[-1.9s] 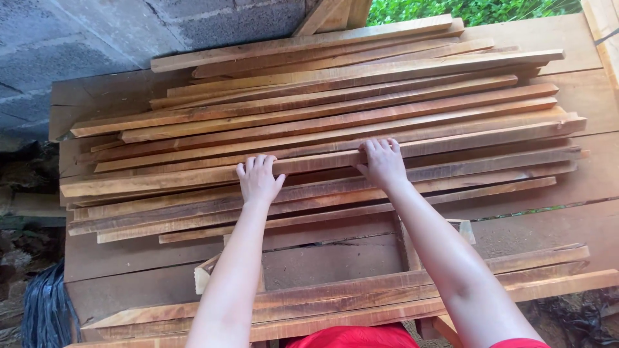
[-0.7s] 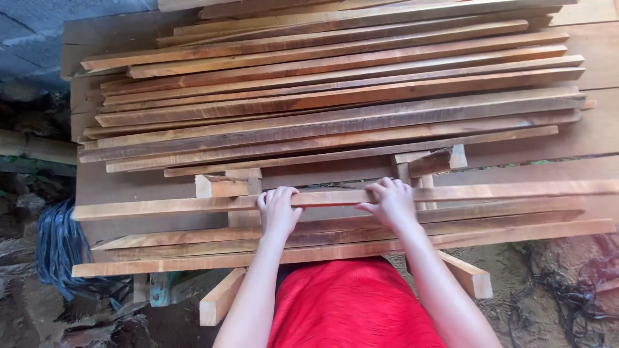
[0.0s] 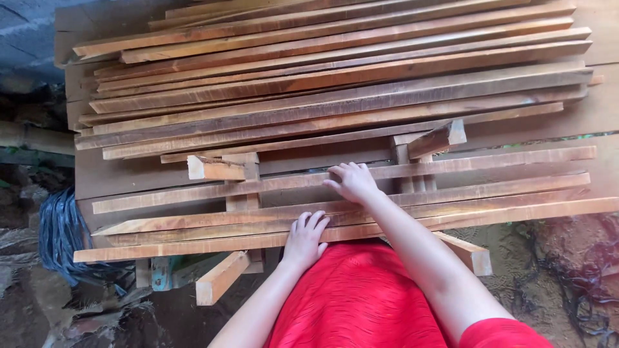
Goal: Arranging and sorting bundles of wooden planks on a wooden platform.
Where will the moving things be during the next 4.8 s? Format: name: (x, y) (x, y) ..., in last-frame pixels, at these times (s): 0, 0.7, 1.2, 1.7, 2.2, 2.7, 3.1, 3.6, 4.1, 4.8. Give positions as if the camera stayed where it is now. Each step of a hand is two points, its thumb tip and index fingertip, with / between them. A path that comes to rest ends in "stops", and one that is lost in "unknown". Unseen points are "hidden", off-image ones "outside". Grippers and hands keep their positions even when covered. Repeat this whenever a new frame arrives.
long light-brown wooden plank: (344, 177) (341, 184) (340, 178) (342, 194) stops
left hand: (328, 250)/(326, 219) (326, 245)/(325, 219) (326, 246)/(325, 219) (326, 245)/(325, 219) (327, 245)/(325, 218) (326, 245)/(325, 218) (326, 245)/(325, 219) (327, 244)/(326, 217) (327, 246)/(325, 219) (326, 209)/(311, 188)
right hand: (325, 186)/(330, 174) (327, 193)/(336, 178) (321, 181)/(332, 175) (318, 206)/(339, 195) (318, 205)/(341, 195) (318, 206)/(341, 195) (317, 201)/(341, 193) (316, 206)/(341, 195) (316, 206)/(341, 195) (319, 195)/(336, 191)

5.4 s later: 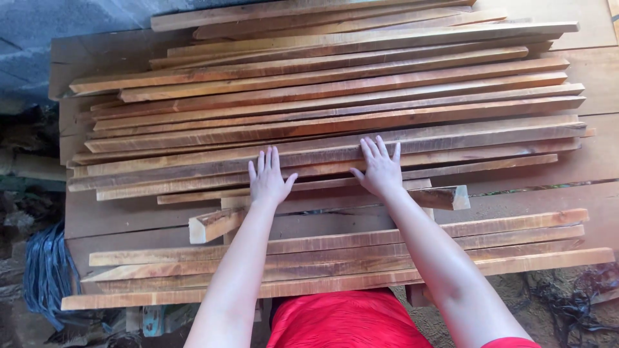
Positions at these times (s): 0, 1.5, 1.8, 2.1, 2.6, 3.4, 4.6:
wooden plank with a gray-brown face: (327, 155) (343, 260) (341, 273) (341, 273) (345, 271) stops
left hand: (294, 174)/(273, 145) (301, 274)/(294, 256) (307, 289)/(295, 266) (305, 293)/(295, 267) (306, 283)/(301, 264) (313, 287)/(307, 263) (314, 290)/(308, 235)
right hand: (351, 168)/(364, 137) (363, 270)/(368, 252) (361, 282)/(365, 263) (356, 287)/(364, 265) (355, 283)/(364, 264) (342, 284)/(348, 264) (339, 278)/(343, 263)

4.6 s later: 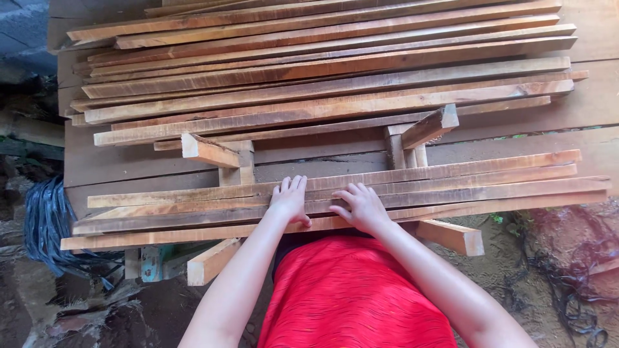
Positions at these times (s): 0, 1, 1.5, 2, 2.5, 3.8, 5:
orange wooden plank with a pale patch: (333, 108) (333, 108) (333, 108) (329, 108) (321, 67) (326, 185) (336, 193)
left hand: (308, 227)/(303, 176) (328, 233)/(324, 198) (334, 193)/(322, 186) (288, 124)/(284, 107) (267, 88)/(258, 64) (287, 200)/(280, 183) (322, 214)/(304, 179)
right hand: (332, 209)/(336, 196) (316, 191)/(345, 187) (320, 162)/(331, 165) (345, 114)/(349, 97) (354, 77)/(362, 50) (345, 193)/(350, 178) (334, 200)/(341, 181)

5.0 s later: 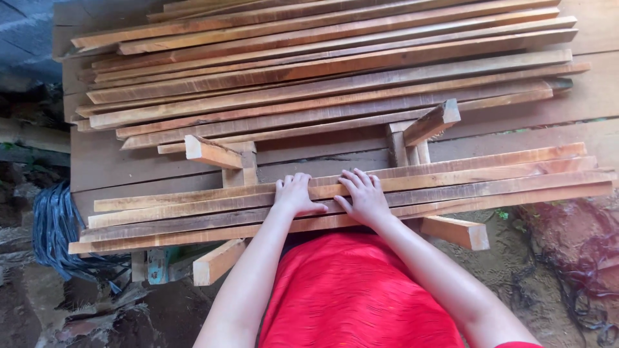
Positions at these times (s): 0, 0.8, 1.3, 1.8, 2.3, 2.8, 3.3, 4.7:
shorter thin wooden plank: (356, 122) (356, 122) (356, 122) (356, 122) (356, 122) (356, 122) (356, 122) (339, 116)
left hand: (325, 212)/(307, 177) (322, 214)/(307, 177) (322, 214)/(306, 179) (321, 214)/(307, 178) (322, 234)/(311, 188) (322, 232)/(310, 188) (324, 230)/(310, 188) (294, 124)/(289, 113)
right hand: (337, 198)/(343, 178) (330, 197)/(342, 183) (332, 199)/(335, 184) (327, 191)/(335, 187) (312, 183)/(339, 185) (311, 187)/(341, 190) (310, 184)/(333, 182) (345, 117)/(346, 105)

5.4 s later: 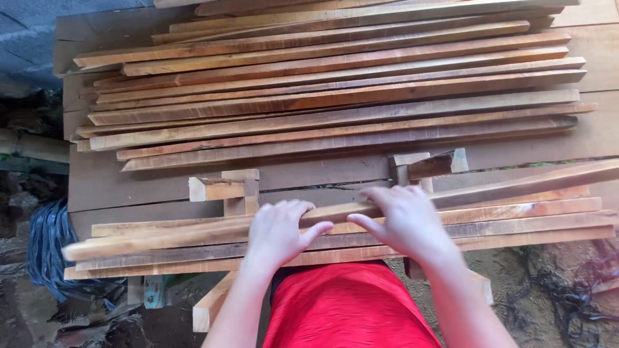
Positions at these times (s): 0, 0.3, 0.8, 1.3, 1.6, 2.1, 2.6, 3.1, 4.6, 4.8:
left hand: (330, 227)/(310, 210) (318, 221)/(306, 208) (321, 226)/(307, 209) (321, 220)/(314, 206) (325, 229)/(314, 210) stops
right hand: (352, 220)/(364, 193) (336, 219)/(344, 203) (336, 223)/(343, 208) (330, 220)/(342, 207) (332, 217)/(341, 205) (333, 220)/(339, 206) (340, 217)/(351, 203) (343, 220)/(353, 203) (340, 220)/(351, 212) (344, 215)/(353, 208)

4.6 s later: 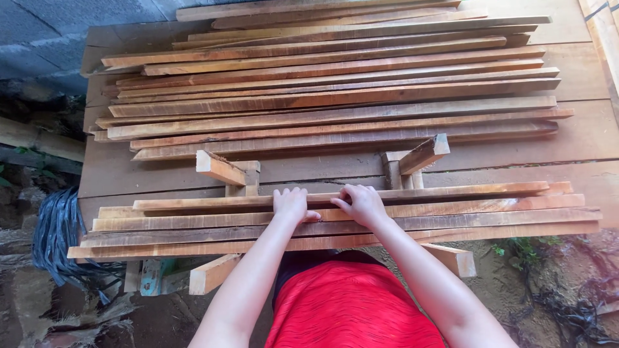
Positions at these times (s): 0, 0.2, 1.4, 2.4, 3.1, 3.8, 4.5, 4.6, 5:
long light-brown wooden plank: (333, 205) (333, 205) (333, 205) (331, 202) (335, 198) (336, 236) (327, 234) stops
shorter thin wooden plank: (340, 197) (342, 200) (340, 201) (335, 181) (335, 181) (338, 183) (339, 198) (338, 193) (336, 189)
left hand: (319, 220)/(303, 198) (319, 219)/(303, 198) (319, 217)/(306, 195) (321, 222)/(314, 206) (318, 213)/(301, 186) (315, 252)/(311, 225) (328, 228)/(310, 201) stops
right hand: (334, 205)/(345, 198) (337, 199)/(346, 194) (329, 205)/(340, 192) (332, 195)/(339, 195) (332, 207)/(343, 196) (317, 186)/(327, 181) (312, 204)/(329, 199) (313, 196)/(328, 190) (316, 187)/(325, 185)

